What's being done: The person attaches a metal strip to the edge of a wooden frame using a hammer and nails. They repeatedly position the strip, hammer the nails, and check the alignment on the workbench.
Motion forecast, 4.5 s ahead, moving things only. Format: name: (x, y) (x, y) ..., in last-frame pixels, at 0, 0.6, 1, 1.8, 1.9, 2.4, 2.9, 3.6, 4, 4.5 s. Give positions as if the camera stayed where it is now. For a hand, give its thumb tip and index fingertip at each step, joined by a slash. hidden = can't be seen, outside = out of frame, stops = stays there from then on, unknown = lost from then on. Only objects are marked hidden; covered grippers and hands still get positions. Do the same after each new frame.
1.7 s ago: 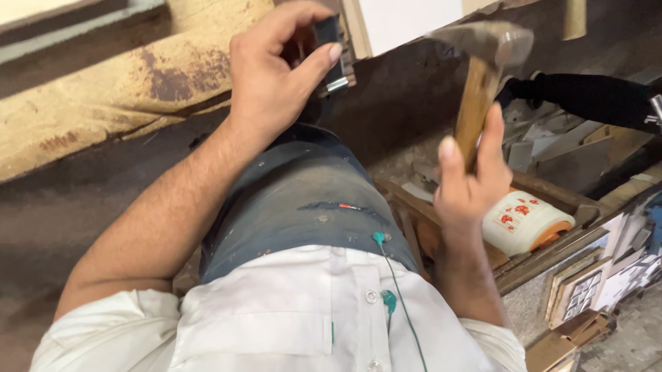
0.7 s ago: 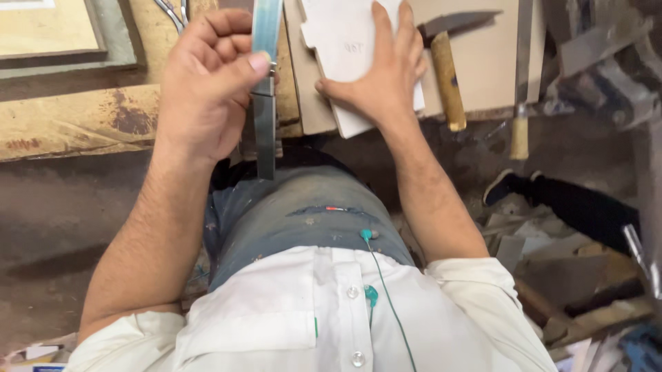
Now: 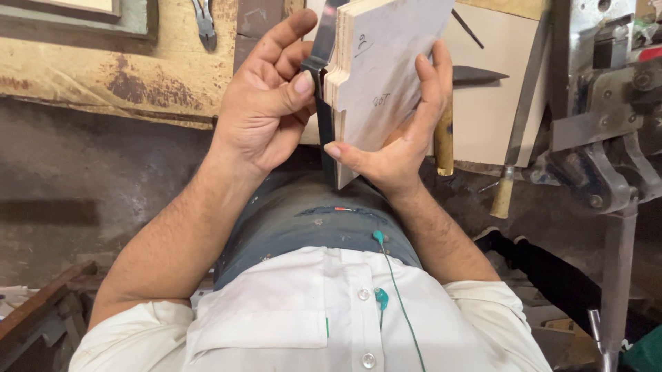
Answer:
wooden-handled hammer: (446, 122) (446, 122) (446, 122) (446, 122) (446, 122) (446, 122) (446, 122) (456, 124) (418, 204) (274, 239)
bent dark metal strip: (319, 81) (331, 88) (335, 96) (334, 102) (332, 103) (328, 107) (279, 138) (289, 163) stops
white-faced plywood board with tab: (385, 91) (393, 85) (394, 85) (385, 83) (384, 82) (372, 81) (383, 99) (299, 150) stops
left hand: (307, 78)/(308, 18) (328, 98)/(318, 28) (334, 109)/(334, 50) (327, 108)/(332, 61) (327, 110)/(330, 65) (327, 113)/(324, 74) (283, 146)/(268, 106) (288, 170)/(284, 135) (287, 173)/(277, 126) (288, 177)/(276, 122)
right hand: (329, 148)/(425, 67) (333, 150)/(435, 72) (336, 146)/(435, 73) (334, 152)/(426, 75) (333, 154)/(425, 74) (336, 159)/(418, 75) (354, 145)/(393, 78) (474, 131)/(493, 124) (430, 219)/(451, 197) (285, 277)/(311, 260)

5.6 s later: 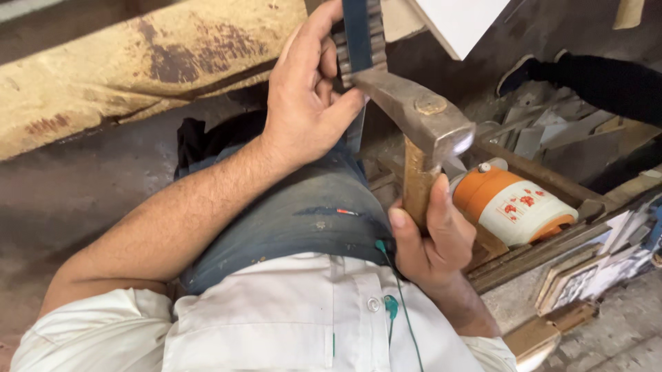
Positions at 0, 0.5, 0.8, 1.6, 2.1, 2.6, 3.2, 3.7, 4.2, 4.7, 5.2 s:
wooden-handled hammer: (419, 160) (462, 193) (460, 195) (434, 154) (434, 160) (437, 162) (435, 175) (535, 68) outside outside outside
bent dark metal strip: (360, 70) (363, 78) (363, 77) (361, 69) (364, 67) (354, 68) (351, 81) (345, 90) (280, 94) (306, 73) (323, 106)
white-faced plywood board with tab: (461, 19) (461, 19) (461, 19) (461, 19) (461, 19) (461, 19) (461, 19) (461, 19) (461, 19) (507, 4) (470, 96)
left hand: (362, 90)/(336, 8) (363, 87)/(338, 12) (363, 88)/(345, 15) (360, 87)/(347, 19) (361, 88)/(351, 12) (359, 96)/(347, 17) (358, 95)/(348, 23) (345, 102)/(330, 14) (265, 75)/(257, 3) (286, 69)/(284, 18) (301, 123)/(302, 53)
right hand: (403, 214)/(446, 180) (410, 214)/(466, 183) (409, 216)/(461, 186) (411, 214)/(451, 176) (408, 214)/(450, 178) (402, 215)/(452, 175) (399, 216)/(448, 177) (489, 117)/(551, 75) (421, 19)/outside (389, 87)/outside (350, 161)/outside

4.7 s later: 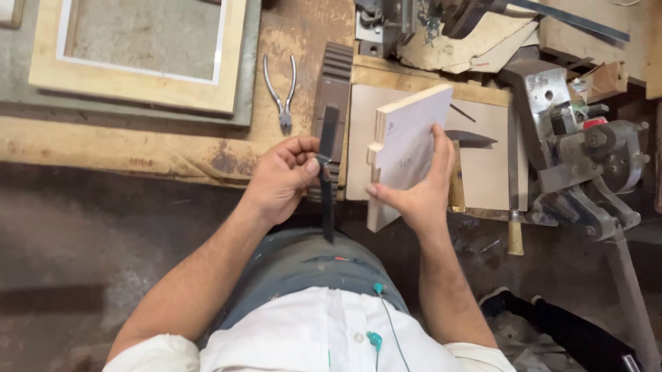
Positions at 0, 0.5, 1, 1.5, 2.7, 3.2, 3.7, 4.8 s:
wooden-handled hammer: (456, 165) (456, 165) (456, 165) (456, 165) (456, 165) (449, 149) (396, 214) (351, 240)
bent dark metal strip: (326, 170) (330, 176) (330, 177) (332, 173) (303, 183) (324, 207) (326, 204) (329, 197)
white-faced plywood board with tab: (408, 155) (383, 169) (380, 169) (384, 170) (389, 157) (386, 150) stops
left hand: (318, 164)/(323, 149) (319, 176)/(327, 157) (322, 176)/(329, 156) (332, 174)/(335, 156) (306, 191)/(300, 168) (323, 215)/(322, 175) (327, 209)/(323, 164) (333, 206)/(323, 167)
right hand: (366, 191)/(435, 128) (338, 216)/(419, 140) (336, 219)/(413, 142) (341, 213)/(421, 144) (374, 179)/(407, 137) (448, 164)/(465, 164) (384, 252)/(414, 224) (339, 280)/(365, 251)

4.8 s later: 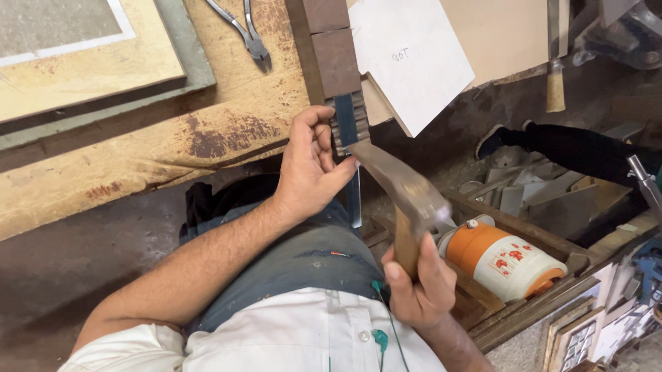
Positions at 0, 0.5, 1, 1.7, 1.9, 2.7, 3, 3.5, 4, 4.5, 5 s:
wooden-handled hammer: (410, 225) (402, 214) (420, 230) (410, 210) (424, 221) (447, 190) (511, 95) (537, 70) stops
bent dark metal strip: (350, 150) (351, 150) (352, 149) (351, 148) (350, 149) (350, 148) (336, 137) (328, 140) (347, 136) (368, 145) (355, 136)
white-faced plywood board with tab: (409, 57) (409, 57) (409, 57) (409, 57) (409, 57) (409, 57) (409, 57) (387, 64) (438, 96) (444, 123) (439, 130)
left hand: (357, 160)/(332, 109) (356, 161)/(332, 111) (358, 158)/(334, 110) (358, 158)/(333, 112) (358, 157)/(332, 110) (355, 155)/(341, 114) (335, 145)/(317, 93) (321, 143)/(315, 101) (338, 145)/(341, 112) (360, 156)/(364, 112) (347, 148)/(347, 106)
right hand: (393, 259)/(424, 226) (391, 258)/(422, 224) (395, 259)/(429, 223) (396, 251)/(428, 215) (400, 254)/(432, 218) (421, 231)/(454, 190) (478, 128)/(514, 101) (380, 98)/(425, 12) (388, 163)/(484, 44) (384, 200)/(499, 74) (379, 193)/(491, 75)

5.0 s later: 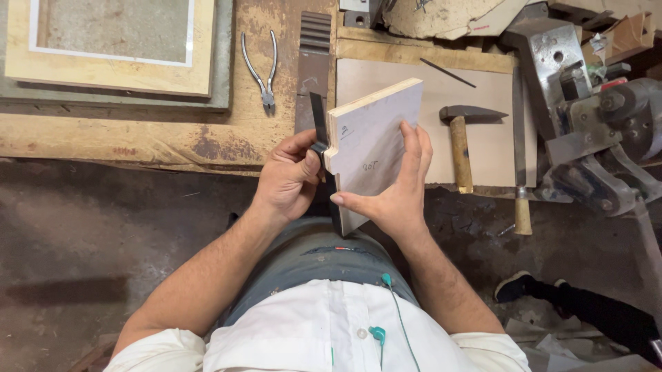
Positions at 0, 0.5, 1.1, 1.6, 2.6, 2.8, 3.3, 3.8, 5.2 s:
bent dark metal strip: (322, 152) (322, 154) (331, 153) (333, 148) (336, 149) (333, 149) (330, 145) (324, 149) (287, 133)
white-faced plywood board with tab: (376, 155) (374, 156) (383, 165) (389, 158) (389, 158) (387, 158) (385, 156) (379, 155) (409, 126)
left hand: (313, 155)/(322, 134) (313, 158)/(323, 134) (323, 152)/(327, 144) (328, 146)/(330, 143) (330, 146)/(332, 142) (328, 142)/(330, 141) (324, 140)/(326, 136) (320, 137)/(320, 134) (289, 142)/(286, 137)
right hand: (334, 200)/(409, 123) (338, 207)/(405, 124) (364, 171)/(440, 108) (365, 169)/(449, 105) (367, 172)/(443, 103) (364, 168)/(441, 103) (364, 160)/(436, 100) (409, 125)/(429, 95) (458, 139)/(468, 121)

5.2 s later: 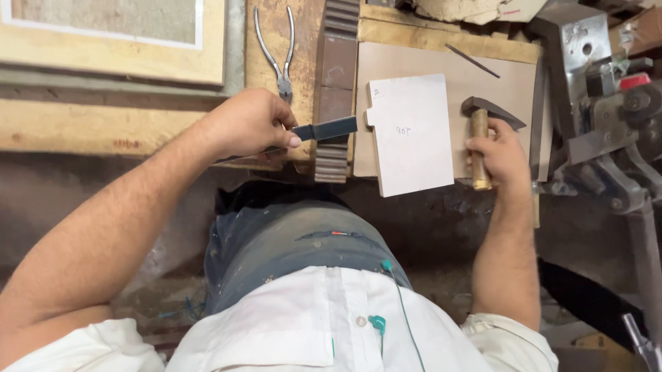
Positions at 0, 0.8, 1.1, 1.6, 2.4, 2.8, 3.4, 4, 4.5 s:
wooden-handled hammer: (479, 134) (360, 153) (355, 142) (358, 132) (355, 137) (358, 131) (350, 133) stops
bent dark metal strip: (295, 134) (295, 121) (296, 118) (293, 118) (294, 115) (296, 115) (297, 119) (292, 113) (293, 112)
left hand: (297, 146)/(294, 137) (305, 123)/(314, 114) (309, 119)/(315, 99) (308, 115)/(316, 91) (310, 110)/(318, 87) (311, 107)/(319, 86) (312, 112)/(319, 90) (307, 108)/(317, 88) (308, 107)/(317, 90)
right hand: (469, 144)/(481, 124) (361, 181)/(376, 145) (350, 170)/(359, 137) (351, 163)/(362, 129) (348, 176)/(361, 139) (348, 167)/(361, 123) (347, 167)/(361, 129) (349, 176)/(359, 135) (350, 169)/(364, 127)

